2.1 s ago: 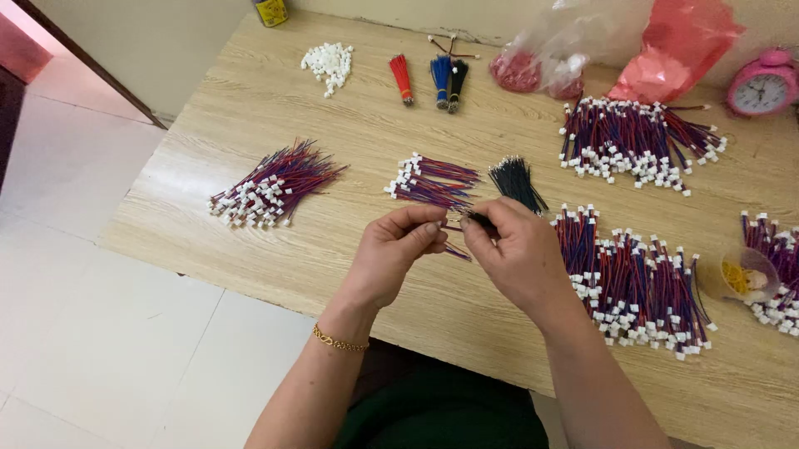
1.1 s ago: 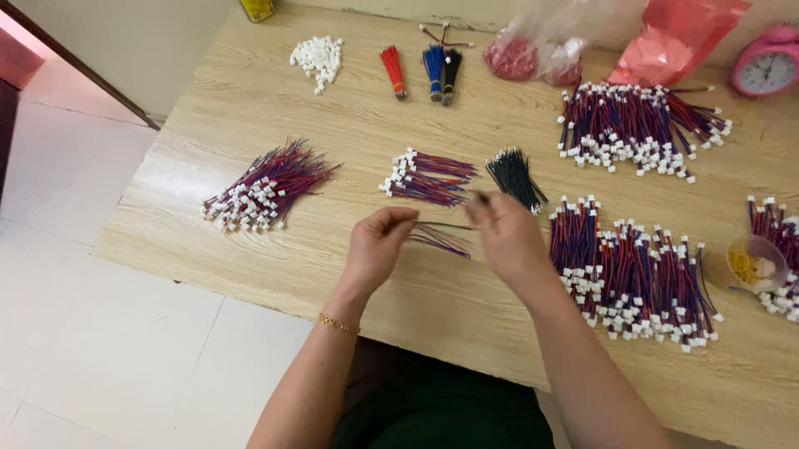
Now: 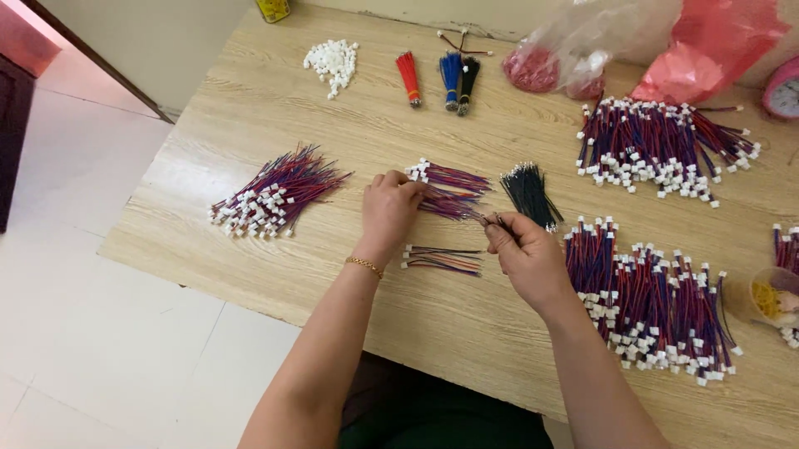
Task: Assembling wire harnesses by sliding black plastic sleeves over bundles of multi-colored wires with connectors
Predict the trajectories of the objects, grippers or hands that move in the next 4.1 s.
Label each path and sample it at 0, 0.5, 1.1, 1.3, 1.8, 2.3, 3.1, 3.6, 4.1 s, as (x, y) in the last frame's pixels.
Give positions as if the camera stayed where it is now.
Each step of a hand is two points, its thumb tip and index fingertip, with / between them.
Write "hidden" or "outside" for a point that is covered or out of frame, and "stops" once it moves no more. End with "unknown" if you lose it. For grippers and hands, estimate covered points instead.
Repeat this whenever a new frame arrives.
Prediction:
small bunch of black wires: (499, 224) (493, 228) (490, 234) (485, 237) (492, 239) (490, 251) (487, 250) (494, 247) (470, 236)
red and blue wire harness with white connector: (443, 193) (452, 216) (467, 237) (470, 236) (493, 222) (461, 240) (463, 251) (466, 253) (450, 251)
left hand: (420, 195)/(422, 189) (442, 218)/(446, 210) (451, 241)/(455, 234) (455, 236)/(460, 233) (450, 238)/(459, 229) (455, 247)/(451, 218) (458, 252)/(456, 222) (456, 252)/(452, 221) (434, 253)/(430, 228)
right hand: (492, 228)/(488, 223) (471, 229)/(470, 223) (471, 238)/(469, 244) (469, 245)/(471, 250) (474, 243)/(471, 233) (473, 249)/(473, 244) (472, 257)/(477, 255) (476, 256)/(476, 254) (463, 247)/(463, 256)

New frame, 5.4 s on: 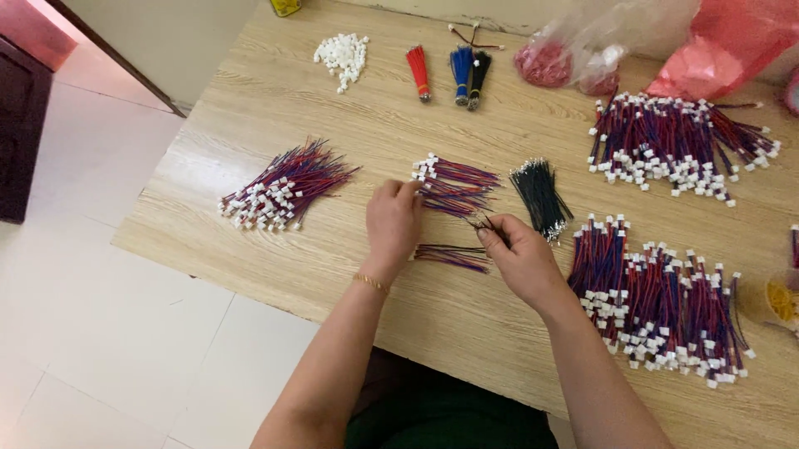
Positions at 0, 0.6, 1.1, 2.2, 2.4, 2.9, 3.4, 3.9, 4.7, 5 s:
small bunch of black wires: (491, 228) (491, 220) (498, 227) (502, 239) (499, 242) (505, 247) (500, 245) (498, 250) (488, 248) (482, 237)
red and blue wire harness with white connector: hidden (445, 192) (456, 193) (508, 218) (509, 222) (508, 228) (482, 238) (492, 204) (495, 206) (479, 200)
left hand: (419, 199)/(419, 185) (417, 190)/(413, 182) (431, 194)/(429, 188) (462, 237)/(465, 234) (460, 235)/(463, 235) (459, 238)/(462, 233) (457, 236)/(460, 232) (448, 235)/(451, 226) (450, 237)/(452, 229) (442, 232)/(444, 224)
right hand: (483, 230)/(480, 229) (483, 224)/(476, 220) (478, 228)/(474, 226) (482, 238)/(478, 238) (480, 241)/(473, 239) (482, 246)/(478, 244) (476, 247)/(476, 246) (477, 254)/(484, 254) (462, 255)/(469, 259) (463, 237)/(460, 247)

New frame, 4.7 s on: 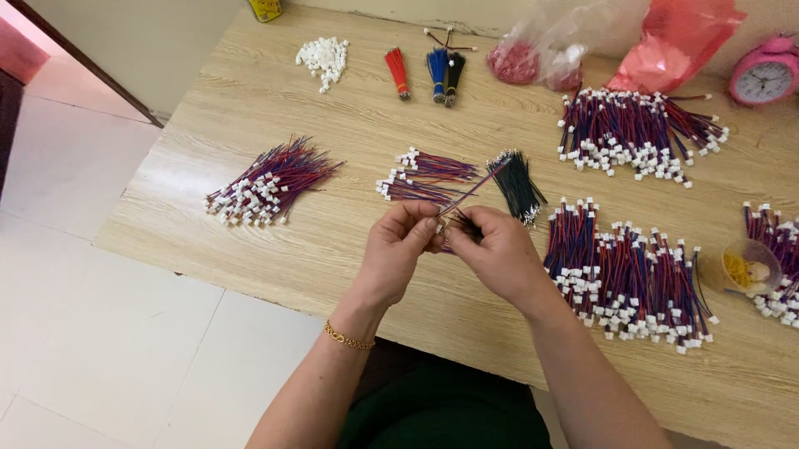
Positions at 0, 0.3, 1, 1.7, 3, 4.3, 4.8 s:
small bunch of black wires: (468, 226) (462, 216) (461, 222) (479, 227) (462, 229) (486, 202) (490, 208)
red and blue wire harness with white connector: (473, 188) (458, 185) (461, 212) (457, 224) (443, 242) (438, 231) hidden
red and blue wire harness with white connector: hidden hidden hidden hidden hidden (428, 178) (450, 205)
left hand: (432, 219)/(434, 212) (425, 217)/(427, 209) (437, 224)/(438, 215) (433, 222)/(434, 219) (436, 225)/(442, 225) (414, 181)/(410, 177) (436, 205)/(441, 197)
right hand: (444, 233)/(450, 237) (444, 216)/(442, 227) (451, 227)/(445, 229) (452, 229)/(457, 228) (447, 233)/(450, 235) (472, 200)/(470, 204) (465, 208)/(466, 208)

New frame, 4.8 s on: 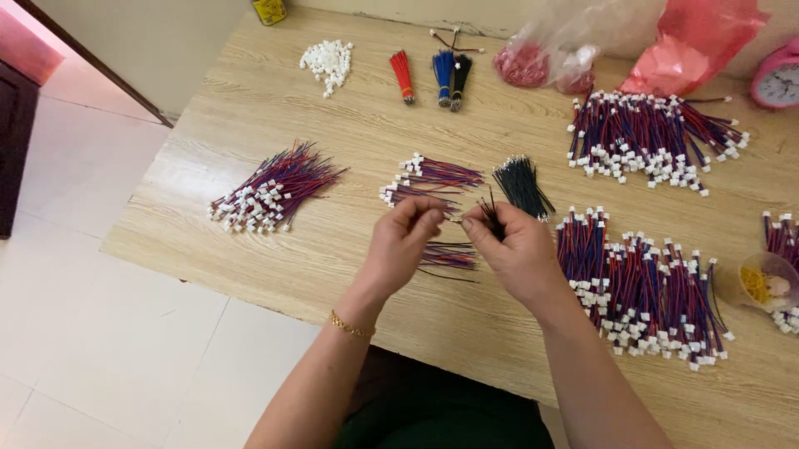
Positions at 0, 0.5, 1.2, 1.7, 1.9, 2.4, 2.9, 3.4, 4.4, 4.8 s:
small bunch of black wires: (492, 220) (485, 228) (480, 232) (474, 229) (467, 231) (510, 205) (490, 230) (466, 228) (453, 259) (457, 241)
red and blue wire harness with white connector: (449, 218) (455, 238) (454, 240) (450, 237) (447, 241) (437, 248) (440, 248) hidden hidden hidden
red and blue wire harness with white connector: hidden hidden hidden hidden hidden hidden (421, 208) (423, 210) (427, 253) (431, 239)
left hand: (437, 214)/(443, 206) (438, 223)/(447, 221) (442, 224)/(449, 221) (438, 225)/(444, 224) (441, 227)/(447, 226) (403, 233)/(401, 230) (396, 214)/(396, 206) (399, 217)/(403, 210) (413, 250)/(417, 237) (418, 237)/(419, 222)
right hand: (466, 219)/(468, 219) (466, 227)/(466, 229) (463, 232)/(466, 237) (459, 230)/(463, 236) (453, 233)/(456, 236) (500, 203)/(488, 213) (472, 226)/(470, 226) (456, 233)/(452, 229) (433, 261)/(430, 255) (437, 243)/(438, 242)

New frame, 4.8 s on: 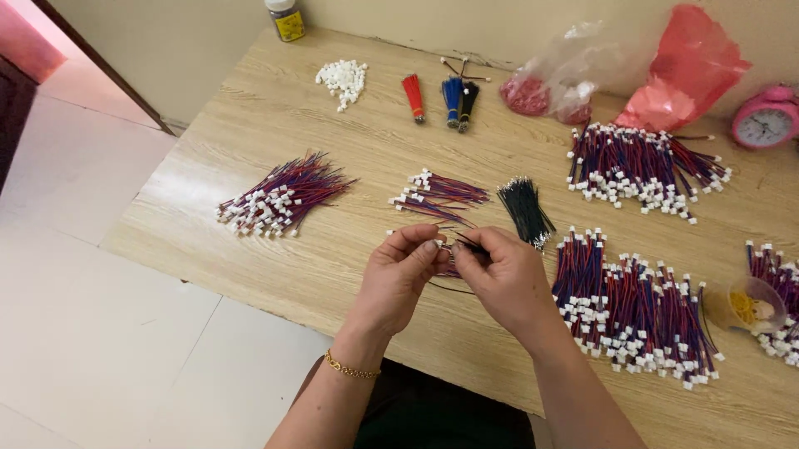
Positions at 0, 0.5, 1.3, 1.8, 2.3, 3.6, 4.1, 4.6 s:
small bunch of black wires: (474, 248) (457, 249) (468, 238) (464, 241) stops
red and blue wire harness with white connector: (422, 227) (422, 227) (424, 230) (421, 227) (471, 229) (440, 248) stops
left hand: (433, 244)/(434, 230) (429, 250)/(430, 238) (396, 234)/(396, 232) (393, 232)/(390, 227) (436, 240)/(437, 237) (423, 230)/(433, 235) (427, 231)/(436, 235) (433, 233)/(440, 239)

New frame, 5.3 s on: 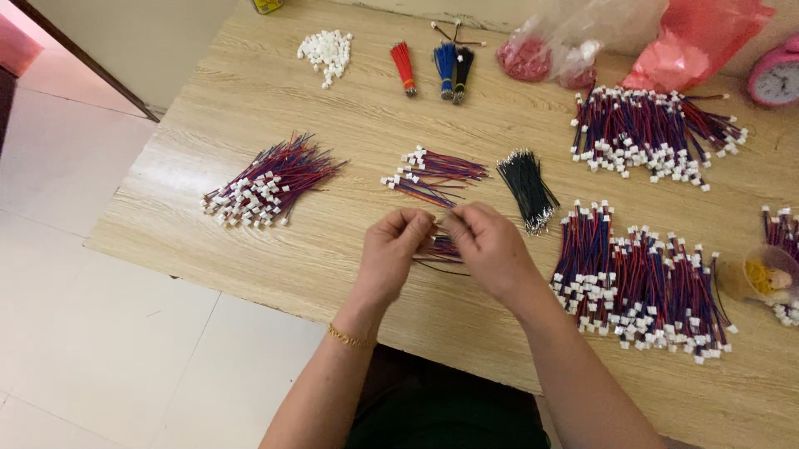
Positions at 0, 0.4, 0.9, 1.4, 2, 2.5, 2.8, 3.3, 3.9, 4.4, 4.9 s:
small bunch of black wires: (459, 218) (512, 201) (479, 219) (495, 201) (493, 208) (479, 214) (480, 222) (464, 237) (465, 238) (450, 233) (466, 216)
red and blue wire harness with white connector: (437, 228) (460, 241) (449, 251) hidden hidden hidden hidden hidden hidden hidden hidden
red and blue wire harness with white connector: hidden hidden hidden (436, 188) (439, 189) (434, 207) (431, 208) (437, 237) (441, 243) (434, 242) (443, 241)
left hand: (426, 215)/(430, 221) (431, 234)/(429, 228) (417, 245)/(427, 231) (416, 185)/(416, 180) (419, 188)/(418, 185) (415, 215)/(408, 205) (415, 213)/(411, 203) (423, 237)/(423, 222) (428, 240)/(432, 225) (421, 243)/(423, 234) (401, 203)/(401, 197)
right hand: (446, 218)/(446, 222) (504, 203)/(492, 207) (472, 220)/(471, 223) (485, 207)/(482, 204) (471, 204)/(469, 208) (462, 213)/(458, 210) (457, 221)/(459, 218) (445, 238)/(447, 236) (446, 241)/(448, 238) (442, 235)/(443, 238) (460, 219)/(458, 219)

